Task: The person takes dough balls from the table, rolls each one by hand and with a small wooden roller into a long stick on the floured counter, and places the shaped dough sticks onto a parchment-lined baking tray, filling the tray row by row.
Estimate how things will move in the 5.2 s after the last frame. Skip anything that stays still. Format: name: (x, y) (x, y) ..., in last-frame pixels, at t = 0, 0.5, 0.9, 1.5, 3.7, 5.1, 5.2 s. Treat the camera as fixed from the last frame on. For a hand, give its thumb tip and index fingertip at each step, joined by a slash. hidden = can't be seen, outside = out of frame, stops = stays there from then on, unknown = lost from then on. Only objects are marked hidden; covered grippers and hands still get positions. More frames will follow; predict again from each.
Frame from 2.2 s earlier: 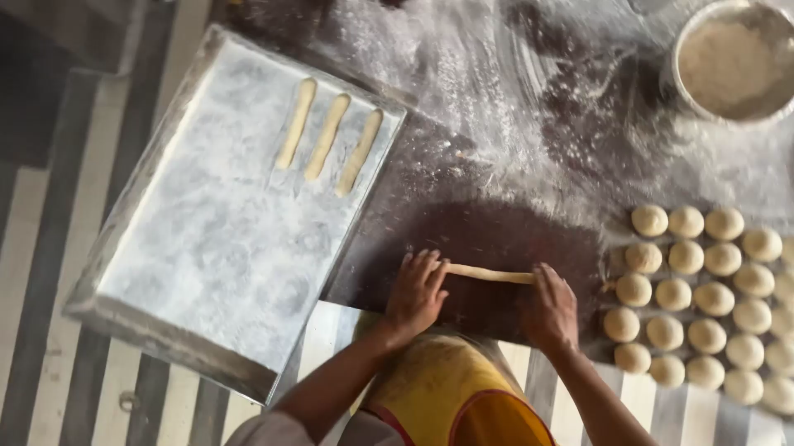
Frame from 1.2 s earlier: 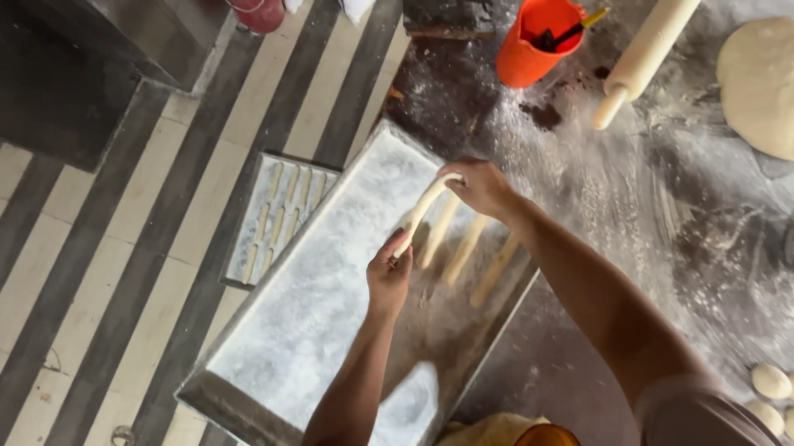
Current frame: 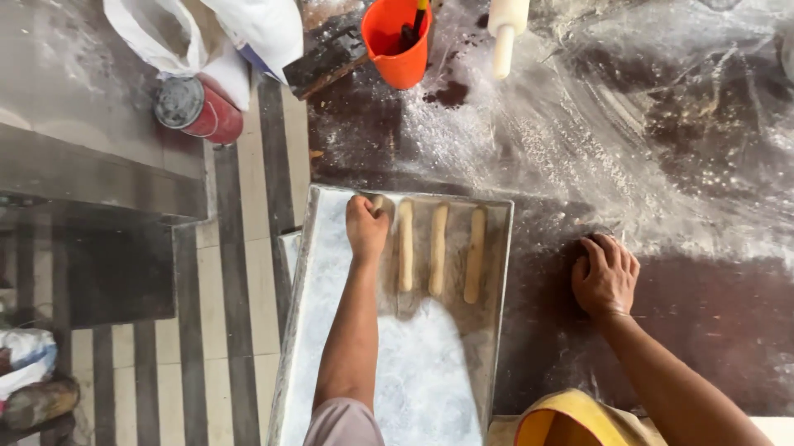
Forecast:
dough piece: (378, 207) (379, 229) (384, 208) (370, 239) stops
dough piece: hidden hidden hidden hidden outside (658, 367) (648, 359)
left hand: (381, 212)/(370, 208) (381, 266)/(362, 236) (412, 227)/(399, 210) (414, 270)/(397, 257) unknown
right hand: (580, 260)/(585, 238) (584, 258)/(588, 238) (586, 257)/(591, 235) (583, 260)/(589, 239) outside (726, 262)/(721, 247) (721, 264)/(716, 250)

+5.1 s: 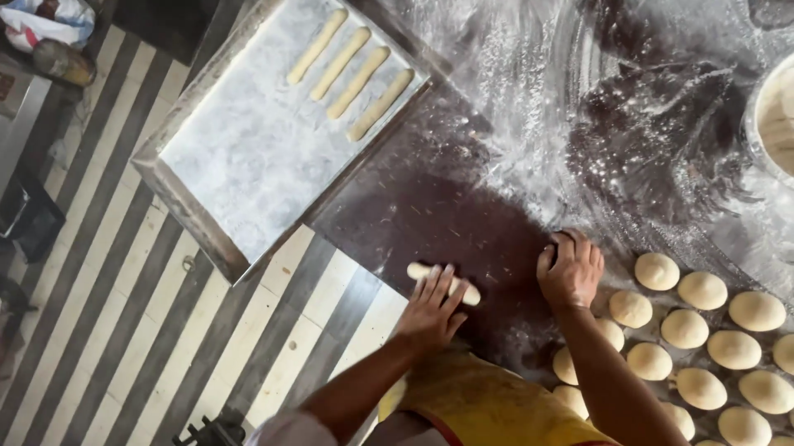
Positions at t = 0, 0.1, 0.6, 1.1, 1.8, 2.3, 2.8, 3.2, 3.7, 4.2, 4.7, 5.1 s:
dough piece: (443, 284) (442, 273) (451, 226) (404, 310) (397, 258) (414, 206) (415, 198) (400, 248) (415, 242) (408, 235) (395, 249) (399, 253)
left hand: (469, 309)/(468, 272) (468, 303)/(470, 268) (503, 214)/(487, 170) (425, 312)/(439, 296) (427, 299)/(431, 261) (467, 207)/(458, 164) (457, 187)/(446, 146) (424, 281)/(422, 239) (448, 241)/(449, 203) (450, 263)/(448, 222) (430, 272)/(432, 234) (431, 271)/(435, 233)
right hand: (551, 246)/(557, 234) (546, 246)/(551, 234) (535, 247)/(543, 232) (459, 327)/(463, 302) (428, 321)/(451, 283) (474, 229)/(507, 192) (490, 215)/(530, 183) (451, 314)/(482, 277) (474, 256)/(516, 217) (450, 272)/(482, 232) (448, 293)/(470, 247) (453, 293)/(468, 250)

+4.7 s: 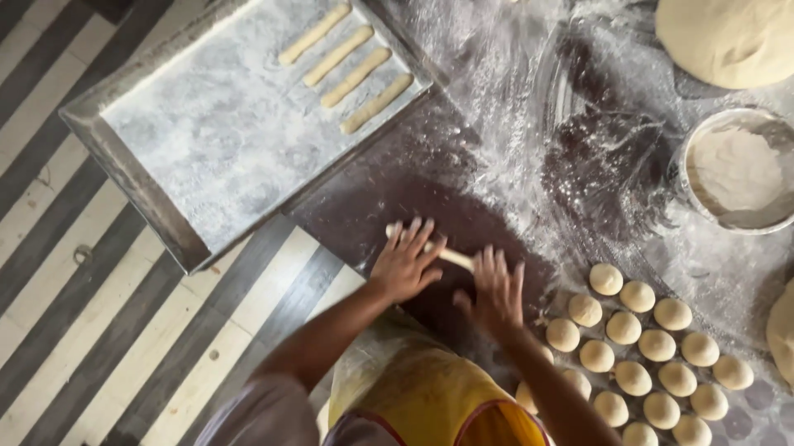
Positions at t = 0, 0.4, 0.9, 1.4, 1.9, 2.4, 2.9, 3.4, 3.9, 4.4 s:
dough piece: (452, 255) (455, 259) (457, 284) (332, 77) (305, 15) (314, 7) stops
dough piece: outside outside outside outside outside outside outside outside (515, 314) (477, 263)
left hand: (442, 275)/(444, 237) (442, 274)/(447, 237) (418, 273)/(417, 266) (320, 122)/(321, 107) (299, 67)/(296, 56) (296, 65)/(296, 33) (380, 190)/(389, 159) (423, 269)/(436, 252) (475, 311)/(498, 278) (520, 282)/(512, 232)
right hand: (456, 296)/(479, 252) (461, 296)/(480, 255) (496, 296)/(500, 286) (376, 77)/(375, 66) (357, 2)/outside (507, 246)/(512, 240) (557, 427)/outside outside (530, 320)/(553, 291) (538, 297)/(547, 281)

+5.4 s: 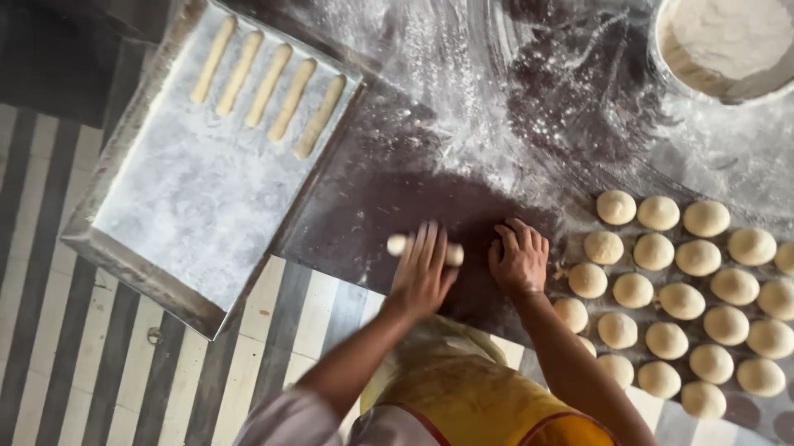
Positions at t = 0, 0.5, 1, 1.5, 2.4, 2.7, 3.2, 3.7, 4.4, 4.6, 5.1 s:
dough piece: (424, 250) (437, 211) (405, 282) (424, 246) (420, 244) (428, 190) (423, 192) (409, 259) (407, 244) (415, 213) (414, 272)
left hand: (457, 262)/(443, 221) (474, 208)/(460, 166) (415, 304)/(427, 290) (436, 262)/(427, 221) (426, 246)/(412, 206) (440, 158)/(423, 115) (422, 156)/(401, 119) (420, 306)/(418, 267) (413, 257)/(407, 221) (419, 190)/(403, 154) (385, 289)/(377, 256)
right hand: (496, 243)/(499, 226) (489, 253)/(496, 232) (431, 303)/(434, 278) (438, 281)/(442, 236) (435, 266)/(459, 234) (457, 182)/(490, 150) (471, 179)/(514, 149) (426, 308)/(442, 270) (433, 279)/(459, 234) (453, 214)/(487, 171) (470, 298)/(485, 264)

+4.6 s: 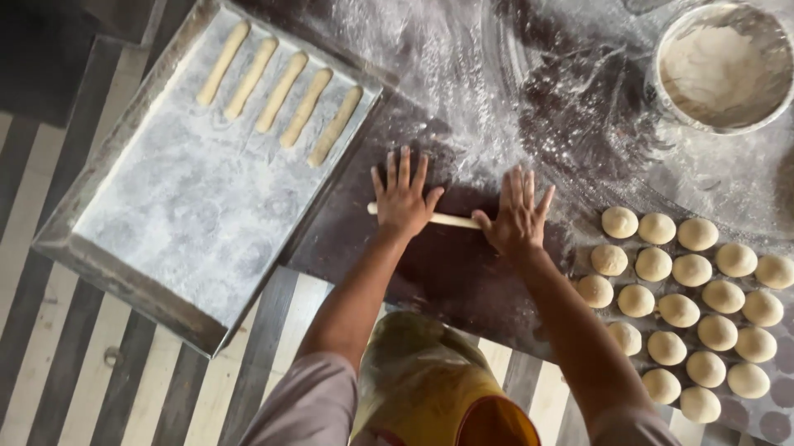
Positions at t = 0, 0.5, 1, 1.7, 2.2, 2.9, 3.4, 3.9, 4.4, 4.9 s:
dough piece: (449, 219) (449, 275) (437, 275) (292, 214) (297, 212) (304, 222) stops
dough piece: (700, 406) (700, 406) hidden hidden hidden (641, 389) (513, 302) (453, 262) (469, 294) (473, 285)
left hand: (441, 197)/(424, 161) (406, 297)/(400, 263) (396, 284)/(394, 275) (279, 262)/(279, 244) (289, 258)/(280, 229) (334, 254)/(327, 212) (472, 299)/(480, 271) (495, 256)/(478, 213) (474, 302)/(471, 267) (479, 296)/(468, 257)
right hand: (474, 221)/(508, 179) (492, 303)/(507, 269) (482, 261)/(478, 252) (318, 182)/(308, 177) (420, 213)/(415, 198) (628, 384)/(643, 401) (536, 309)/(553, 294) (523, 284)/(526, 272) stops

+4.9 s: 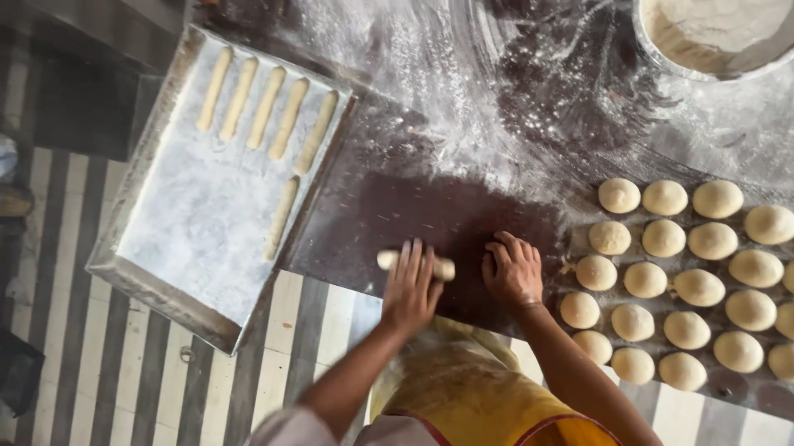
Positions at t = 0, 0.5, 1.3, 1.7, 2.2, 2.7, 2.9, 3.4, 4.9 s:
dough piece: (416, 264) (424, 204) (427, 243) (438, 273) (444, 241) (440, 198) (438, 251) (448, 241) (448, 269)
left hand: (443, 275)/(429, 238) (457, 186)/(435, 148) (445, 235)/(441, 199) (432, 284)/(424, 247) (438, 234)/(419, 192) (430, 172)/(408, 135) (421, 271)/(406, 230) (453, 225)/(442, 189) (430, 284)/(414, 247)
right hand: (488, 256)/(490, 244) (484, 258)/(489, 241) (415, 264)/(419, 219) (437, 305)/(440, 264) (452, 252)/(462, 211) (461, 184)/(492, 145) (454, 278)/(469, 239) (447, 248)/(452, 199) (465, 314)/(475, 270)

